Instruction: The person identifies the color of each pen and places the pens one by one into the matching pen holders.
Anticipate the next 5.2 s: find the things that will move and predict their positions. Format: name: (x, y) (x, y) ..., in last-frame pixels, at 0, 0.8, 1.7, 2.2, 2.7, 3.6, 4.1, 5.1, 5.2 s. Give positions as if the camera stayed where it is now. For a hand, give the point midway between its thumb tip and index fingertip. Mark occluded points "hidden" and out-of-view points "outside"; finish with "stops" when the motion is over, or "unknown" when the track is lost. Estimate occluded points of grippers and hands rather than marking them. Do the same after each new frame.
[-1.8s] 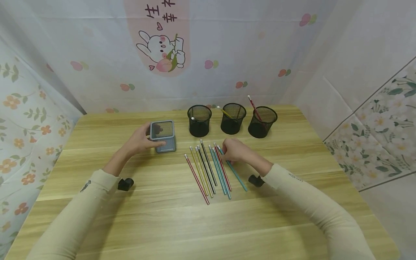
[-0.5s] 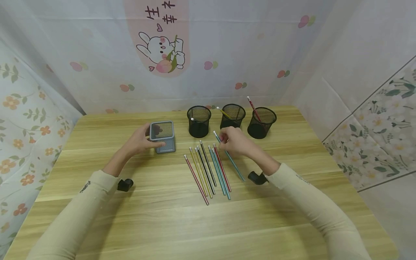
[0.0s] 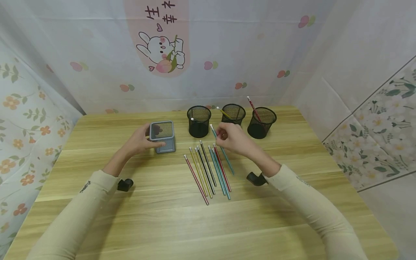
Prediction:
teal pencil: (223, 151) (208, 137) (189, 127) (178, 125) (168, 123) (160, 131) (163, 135) stops
right hand: (220, 138) (212, 126) (193, 121) (182, 120) (171, 119) (160, 132) (165, 135) (181, 134) (182, 134)

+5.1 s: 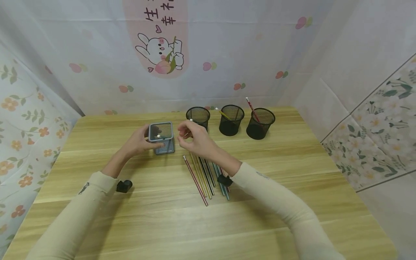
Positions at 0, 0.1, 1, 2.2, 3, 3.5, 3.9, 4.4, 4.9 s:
right hand: (180, 134) (181, 135) (195, 143) (217, 149) (221, 155) (223, 156) (222, 157) (220, 155) (222, 152)

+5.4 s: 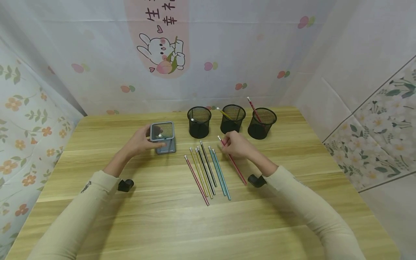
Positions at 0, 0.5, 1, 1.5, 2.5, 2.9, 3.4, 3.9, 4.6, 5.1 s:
red pencil: (233, 161) (236, 154) (240, 145) (244, 133) (257, 103) (264, 96) (262, 108) (260, 114) (253, 111) (254, 113)
right hand: (227, 147) (232, 140) (236, 132) (244, 120) (264, 90) (271, 86) (266, 99) (261, 110) (259, 111) (252, 114)

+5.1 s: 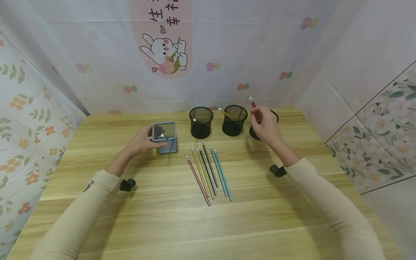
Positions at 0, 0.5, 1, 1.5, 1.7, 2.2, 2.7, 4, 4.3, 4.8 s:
teal pencil: (223, 175) (223, 175) (223, 175) (223, 175) (223, 175) (223, 175) (224, 175) (231, 173) (232, 172) (233, 167)
right hand: (254, 114) (243, 121) (233, 132) (226, 144) (224, 149) (221, 156) (221, 158) (224, 159) (223, 158) (224, 151)

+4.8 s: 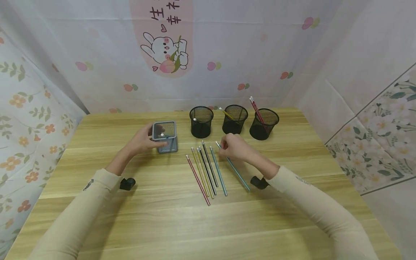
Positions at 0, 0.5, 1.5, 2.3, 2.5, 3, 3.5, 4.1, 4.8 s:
teal pencil: (233, 167) (230, 162) (225, 150) (215, 142) (212, 142) (200, 132) (188, 128) (177, 124) (167, 134)
right hand: (224, 151) (221, 146) (218, 136) (213, 131) (210, 130) (203, 124) (191, 121) (180, 117) (169, 133)

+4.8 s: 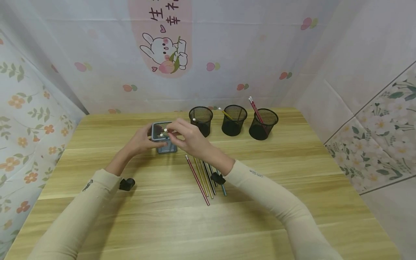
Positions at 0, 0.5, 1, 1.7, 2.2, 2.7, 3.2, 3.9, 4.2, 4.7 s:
teal pencil: (224, 191) (224, 191) (224, 191) (224, 191) (224, 191) (224, 191) (224, 191) (224, 191) (219, 172) (221, 172)
right hand: (169, 133) (172, 135) (177, 136) (185, 142) (192, 145) (200, 143) (209, 143) (217, 155) (217, 160) (217, 163)

